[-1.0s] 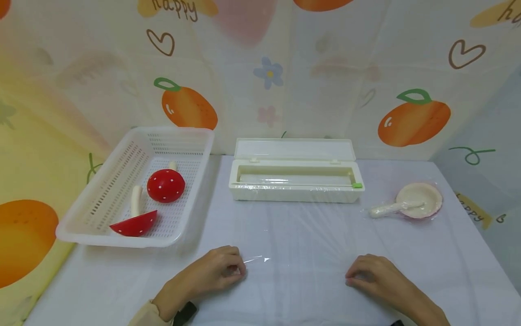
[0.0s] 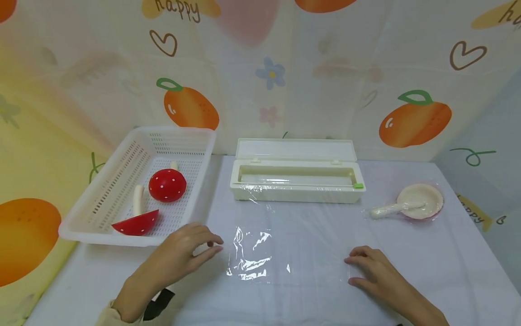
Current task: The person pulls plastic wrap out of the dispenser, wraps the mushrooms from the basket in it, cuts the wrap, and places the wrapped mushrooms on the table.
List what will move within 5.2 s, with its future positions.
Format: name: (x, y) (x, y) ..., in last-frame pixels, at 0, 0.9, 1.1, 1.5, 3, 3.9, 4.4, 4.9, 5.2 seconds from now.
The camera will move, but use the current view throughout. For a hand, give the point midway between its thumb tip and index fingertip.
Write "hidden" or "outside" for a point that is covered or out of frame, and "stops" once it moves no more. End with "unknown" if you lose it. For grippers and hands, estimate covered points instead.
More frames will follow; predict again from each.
red spotted toy mushroom: (137, 219) (142, 222) (142, 222) (143, 219) (163, 199) (203, 193) (234, 205) (266, 215) (285, 222)
left hand: (216, 248) (157, 214) (156, 216) (152, 221) (156, 196) (195, 195) (227, 206) (261, 216) (281, 224)

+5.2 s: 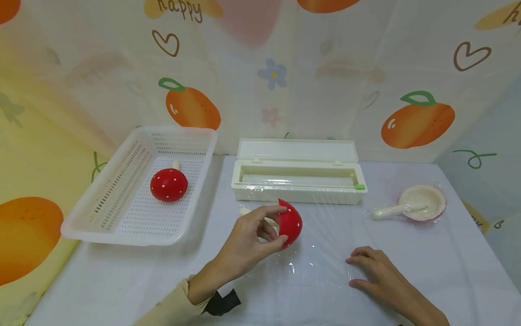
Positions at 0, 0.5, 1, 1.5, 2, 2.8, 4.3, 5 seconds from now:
red spotted toy mushroom: (286, 223) (301, 226) (304, 227) (305, 227) (307, 228) (303, 227) (303, 227) (301, 217)
clear plastic wrap sheet: (300, 244) (300, 244) (300, 244) (300, 244) (300, 244) (300, 244) (293, 242) (293, 225)
left hand: (282, 225) (298, 227) (302, 222) (305, 223) (300, 221) (265, 233) (237, 261) (240, 233)
right hand: (342, 271) (341, 271) (341, 271) (339, 267) (339, 270) (338, 277) (347, 263) (348, 244)

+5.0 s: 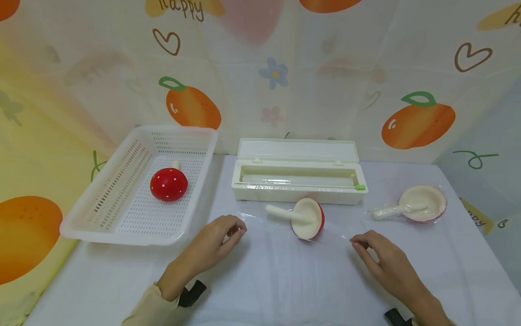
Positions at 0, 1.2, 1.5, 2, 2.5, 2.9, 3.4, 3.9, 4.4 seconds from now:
red spotted toy mushroom: (301, 217) (304, 213) (306, 214) (304, 216) (301, 217) (303, 214) (305, 211) stops
clear plastic wrap sheet: (296, 225) (297, 208) (300, 207) (296, 208) (294, 208) (294, 206) stops
left hand: (240, 233) (258, 193) (263, 190) (269, 198) (272, 222) (273, 218) (274, 214) (274, 214) (279, 211)
right hand: (348, 245) (338, 206) (334, 201) (324, 203) (314, 217) (316, 217) (311, 214) (308, 211) (310, 210)

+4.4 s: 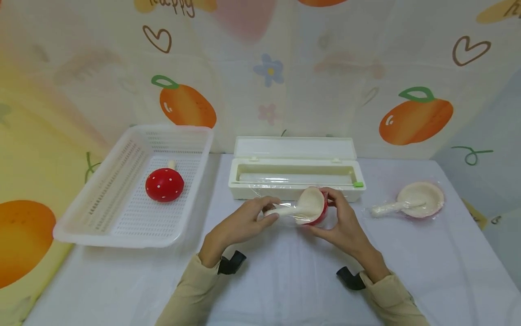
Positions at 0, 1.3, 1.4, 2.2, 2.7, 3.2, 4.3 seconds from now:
red spotted toy mushroom: (306, 208) (308, 187) (309, 184) (313, 170) (314, 174) (313, 190) (307, 219)
clear plastic wrap sheet: (293, 206) (291, 185) (292, 184) (292, 174) (293, 175) (293, 188) (294, 214)
left hand: (276, 211) (270, 190) (271, 187) (271, 171) (271, 174) (271, 188) (273, 218)
right hand: (308, 209) (304, 186) (305, 182) (308, 167) (310, 170) (312, 184) (308, 214)

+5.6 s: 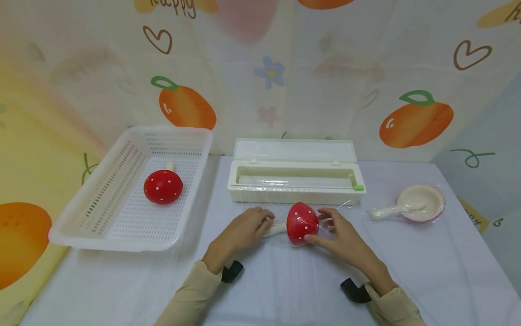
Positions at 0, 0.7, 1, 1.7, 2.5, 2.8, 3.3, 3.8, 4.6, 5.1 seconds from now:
green cutter slider: (358, 187) (358, 187) (358, 187) (358, 187) (358, 187) (358, 188) (354, 188) (333, 187) (295, 187) (269, 186)
left hand: (268, 222) (276, 202) (286, 194) (325, 179) (351, 184) (356, 188) (345, 187) (326, 187) (288, 188) (263, 188)
right hand: (307, 222) (343, 193) (345, 187) (349, 186) stops

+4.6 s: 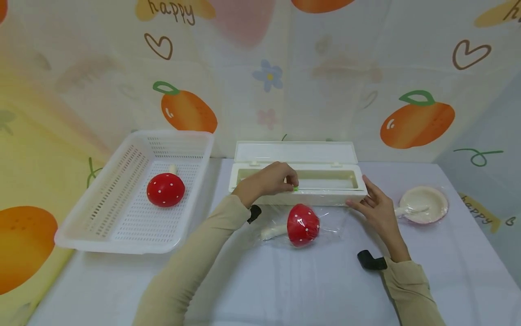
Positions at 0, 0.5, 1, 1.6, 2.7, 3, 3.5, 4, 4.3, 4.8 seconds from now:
green cutter slider: (296, 188) (270, 188) (262, 188) (237, 187) (260, 187) (265, 187) (295, 188) (325, 188) (337, 188) (351, 189)
left hand: (288, 189) (263, 189) (255, 189) (229, 188) (253, 188) (259, 188) (289, 189) (319, 189) (331, 189) (344, 188)

